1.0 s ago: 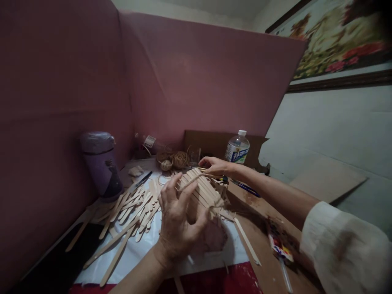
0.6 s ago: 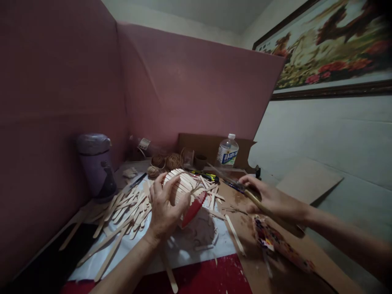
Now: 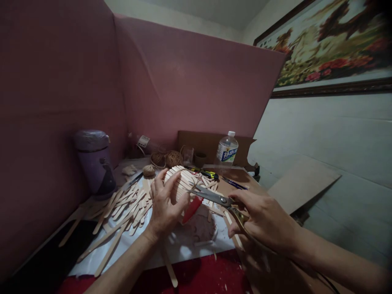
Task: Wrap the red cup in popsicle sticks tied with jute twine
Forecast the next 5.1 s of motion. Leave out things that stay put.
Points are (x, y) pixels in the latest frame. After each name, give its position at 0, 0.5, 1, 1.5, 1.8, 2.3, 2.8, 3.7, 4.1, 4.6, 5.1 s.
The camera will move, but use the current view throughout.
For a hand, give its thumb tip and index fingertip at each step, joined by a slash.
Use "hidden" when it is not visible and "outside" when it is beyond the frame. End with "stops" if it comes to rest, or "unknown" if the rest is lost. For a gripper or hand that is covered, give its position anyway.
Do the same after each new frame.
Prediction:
scissors with brass handles: (225, 202) (226, 205) (224, 205) (224, 207) (225, 209) (224, 208) (223, 205) (226, 209) stops
left hand: (185, 191)/(181, 174) (188, 193)/(183, 173) (188, 193)/(183, 173) (189, 194)/(184, 174) (189, 194)/(184, 174) (189, 194)/(179, 171) (191, 195)/(179, 170) (193, 197)/(180, 170) unknown
right hand: (230, 218)/(227, 200) (228, 220)/(231, 205) (227, 220)/(225, 199) (223, 221)/(227, 203) (221, 224)/(226, 203) (221, 223)/(228, 205) (217, 225)/(228, 206) (228, 219)/(228, 205) (217, 228)/(231, 212) (218, 225)/(228, 205) (222, 223)/(226, 199)

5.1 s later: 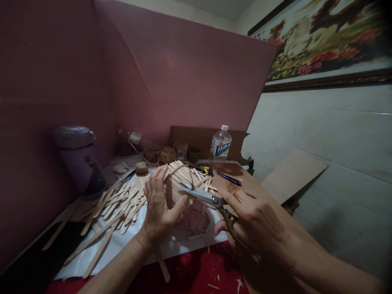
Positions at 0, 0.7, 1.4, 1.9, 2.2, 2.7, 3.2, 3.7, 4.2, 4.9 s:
scissors with brass handles: (217, 202) (218, 201) (220, 202) (232, 189) (214, 181) stops
left hand: (184, 193)/(171, 165) (185, 193)/(172, 165) (185, 194)/(172, 166) (182, 192)/(168, 165) (183, 192)/(171, 166) (181, 188)/(173, 169) (182, 191)/(179, 175) (188, 194)/(180, 173) (187, 194)/(180, 173) (187, 197)/(189, 196)
right hand: (214, 217)/(218, 193) (217, 213)/(222, 200) (218, 214)/(225, 204) (217, 198)/(224, 193) (215, 184)/(213, 179) (202, 192)/(193, 178) (207, 193)/(197, 189) (207, 199)/(197, 193) stops

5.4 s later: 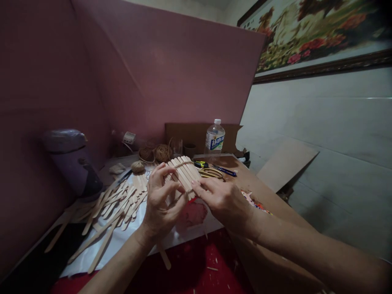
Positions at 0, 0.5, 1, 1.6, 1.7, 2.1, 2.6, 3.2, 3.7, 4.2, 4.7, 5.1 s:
left hand: (185, 190)/(185, 193) (183, 190)/(186, 194) (184, 190)/(185, 194) (181, 184)/(174, 157) (181, 185)/(173, 158) (187, 194)/(176, 161) (189, 194)/(178, 160) (190, 194)/(179, 161) (194, 195)/(179, 161) (195, 194)/(178, 161) stops
right hand: (203, 192)/(193, 184) (201, 192)/(192, 185) (200, 194)/(193, 186) (199, 194)/(193, 187) (196, 197)/(194, 193) (195, 203)/(190, 201) (196, 205)/(189, 203) (197, 202)/(194, 206) (199, 198)/(197, 200) (201, 199)/(196, 199) (200, 197)/(198, 198) (200, 194)/(200, 195)

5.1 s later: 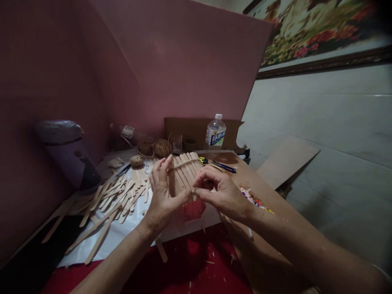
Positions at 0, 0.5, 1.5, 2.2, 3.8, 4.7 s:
left hand: (192, 187)/(175, 156) (193, 186)/(175, 156) (188, 184)/(172, 155) (190, 185)/(172, 156) (171, 175)/(162, 156) (185, 190)/(170, 159)
right hand: (198, 189)/(198, 190) (197, 189)/(197, 191) (200, 185)/(196, 187) (196, 187)/(195, 188) (198, 176)/(196, 176) (205, 180)/(200, 179)

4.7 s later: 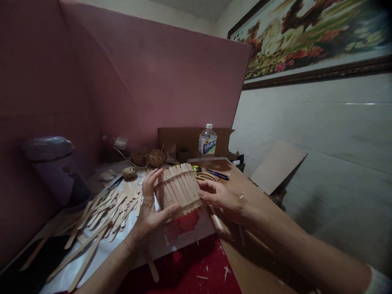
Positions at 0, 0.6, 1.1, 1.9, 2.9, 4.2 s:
red cup wrapped in popsicle sticks and twine: (179, 190) (181, 193) (182, 194) (183, 194) (187, 186) (182, 186)
right hand: (196, 191)/(192, 189) (195, 205)/(196, 188) (198, 205)/(195, 188) (192, 204)/(191, 186) (196, 209)/(190, 181) (191, 201)/(187, 176)

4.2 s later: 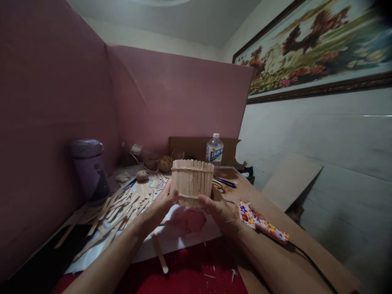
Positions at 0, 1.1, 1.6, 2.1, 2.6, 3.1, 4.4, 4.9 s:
red cup wrapped in popsicle sticks and twine: (192, 184) (194, 181) (192, 184) (198, 177) (196, 181) (194, 184) (192, 188) (183, 193)
left hand: (177, 189)/(182, 173) (186, 194)/(184, 174) (182, 193)/(183, 175) (165, 178)/(182, 171) (177, 186)/(186, 175) (177, 191)/(181, 170) (191, 217)/(186, 174) (169, 201)/(182, 177)
right hand: (199, 196)/(196, 176) (201, 195)/(197, 179) (202, 197)/(197, 179) (217, 189)/(197, 184) (217, 192)/(195, 186) (207, 195)/(197, 183) (195, 213)/(205, 174) (184, 218)/(191, 181)

